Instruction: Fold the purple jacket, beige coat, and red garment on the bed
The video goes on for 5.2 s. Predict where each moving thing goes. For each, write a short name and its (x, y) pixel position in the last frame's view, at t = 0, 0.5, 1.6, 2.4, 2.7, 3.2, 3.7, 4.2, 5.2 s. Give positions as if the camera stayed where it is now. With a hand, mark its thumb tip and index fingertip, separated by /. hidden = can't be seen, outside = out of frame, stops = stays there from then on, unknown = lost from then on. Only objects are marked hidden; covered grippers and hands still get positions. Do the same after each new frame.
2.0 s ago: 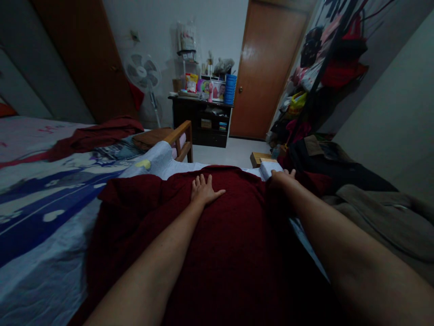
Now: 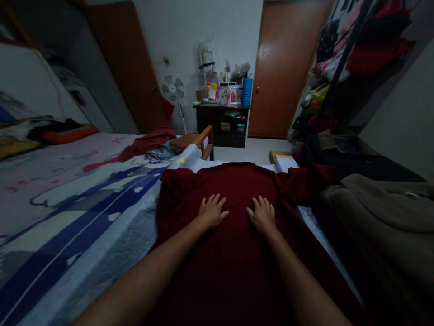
dark red long-sleeved garment: (234, 231) (226, 238) (224, 240) (228, 232) (227, 230) (229, 227) (234, 226) (234, 223) (233, 219)
left hand: (227, 212)/(225, 200) (169, 195)/(166, 180) (161, 165)/(159, 162) (196, 192)/(194, 178) (189, 190)/(191, 187) (214, 189)/(204, 183) (220, 183)/(217, 176) (230, 186)/(223, 177) (230, 186)/(223, 177)
right hand: (248, 209)/(253, 199) (239, 224)/(243, 212) (240, 223)/(244, 212) (240, 223)/(243, 212) (240, 224)/(243, 212) (240, 224)/(242, 213) (240, 224)/(242, 212) (243, 213)/(246, 208) (258, 170)/(259, 165)

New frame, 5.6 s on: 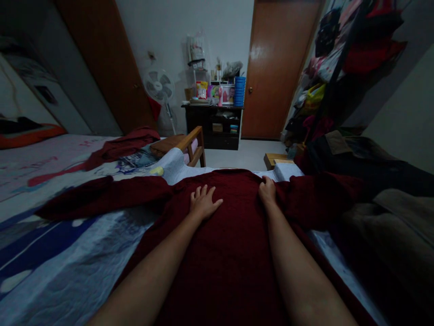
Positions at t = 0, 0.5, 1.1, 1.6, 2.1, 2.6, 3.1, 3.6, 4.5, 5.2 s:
dark red long-sleeved garment: (227, 240) (227, 238) (231, 238) (228, 242) (227, 254) (230, 274) (232, 291) (232, 301) outside outside
left hand: (220, 199)/(214, 188) (207, 180)/(208, 178) (218, 186)/(213, 173) (214, 199)/(208, 189) (196, 219)/(190, 204) (229, 273)/(227, 244) (226, 324)/(230, 284) outside/(222, 319) outside outside
right hand: (264, 184)/(262, 176) (260, 181)/(257, 180) (256, 185)/(259, 174) (249, 185)/(253, 180) (254, 209)/(258, 200) (241, 256)/(243, 234) (251, 304)/(252, 268) outside/(274, 296) outside outside

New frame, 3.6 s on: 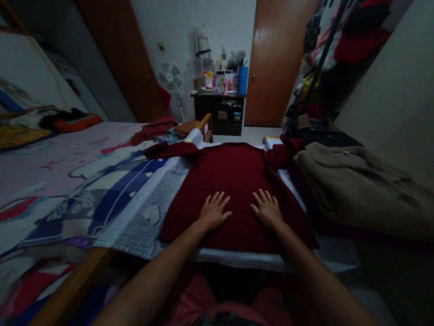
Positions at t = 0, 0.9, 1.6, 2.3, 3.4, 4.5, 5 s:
left hand: (232, 213)/(229, 198) (231, 232)/(235, 234) (233, 235)/(235, 236) (231, 231)/(236, 231) (216, 237)/(218, 233) (174, 212)/(179, 204) (169, 217)/(170, 206)
right hand: (251, 205)/(254, 194) (243, 252)/(239, 236) (243, 240)/(240, 231) (238, 240)/(234, 242) (239, 239)/(233, 236) (239, 237)/(231, 232) (227, 243)/(221, 237)

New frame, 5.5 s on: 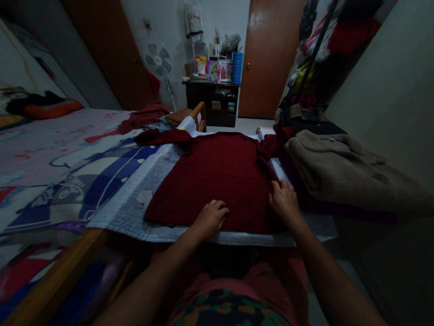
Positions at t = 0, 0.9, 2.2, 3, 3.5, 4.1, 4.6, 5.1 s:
left hand: (225, 217)/(230, 214) (217, 222)/(227, 219) (233, 207)/(232, 191) (224, 177)/(218, 169) (209, 168)/(198, 164) (209, 169)/(198, 163) (208, 169)/(201, 163) (231, 162)/(225, 156)
right hand: (271, 192)/(271, 184) (281, 201)/(273, 192) (237, 184)/(241, 175) (240, 177)/(245, 170) (239, 177)/(245, 170) (236, 166)/(241, 160) (241, 165)/(248, 160) (241, 165)/(248, 160)

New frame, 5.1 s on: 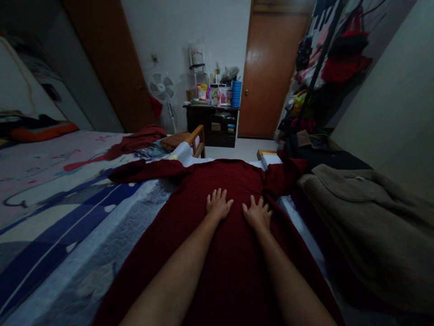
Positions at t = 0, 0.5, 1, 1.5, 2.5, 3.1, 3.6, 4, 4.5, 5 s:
dark red long-sleeved garment: (225, 226) (228, 223) (227, 219) (226, 215) (226, 211) stops
left hand: (232, 200)/(225, 191) (216, 189)/(207, 182) (216, 189)/(208, 182) (220, 190)/(219, 183) (221, 190)/(218, 182) (220, 189)/(211, 181) (225, 181)/(222, 175) (221, 173)/(216, 167) unknown
right hand: (244, 204)/(253, 196) (244, 205)/(253, 196) (242, 204)/(244, 193) (229, 190)/(232, 183) (230, 182)/(235, 175) (232, 182)/(233, 174) (229, 183)/(229, 177) (229, 183)/(229, 177) (236, 181)/(239, 176) (241, 181)/(247, 175)

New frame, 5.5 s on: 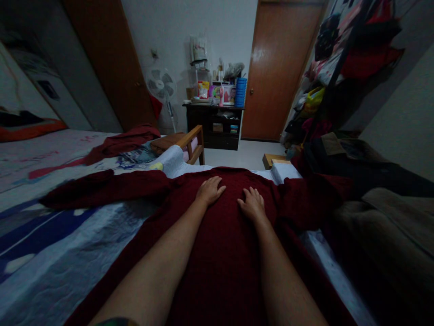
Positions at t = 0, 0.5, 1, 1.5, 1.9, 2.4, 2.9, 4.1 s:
dark red long-sleeved garment: (227, 239) (226, 238) (230, 238) (230, 238) (225, 238) (223, 241) (222, 241) (218, 260)
left hand: (225, 186)/(222, 179) (227, 187)/(229, 179) (251, 189)/(253, 182) (248, 190)/(249, 182) (234, 194)/(230, 183) (231, 204)/(224, 190) (214, 192)/(208, 183) (225, 233)/(221, 213)
right hand: (239, 199)/(244, 190) (252, 196)/(254, 190) (252, 199)/(254, 190) (252, 200)/(254, 190) (244, 199)/(246, 189) (244, 198)/(250, 188) (234, 201)/(240, 189) (233, 211)/(234, 201)

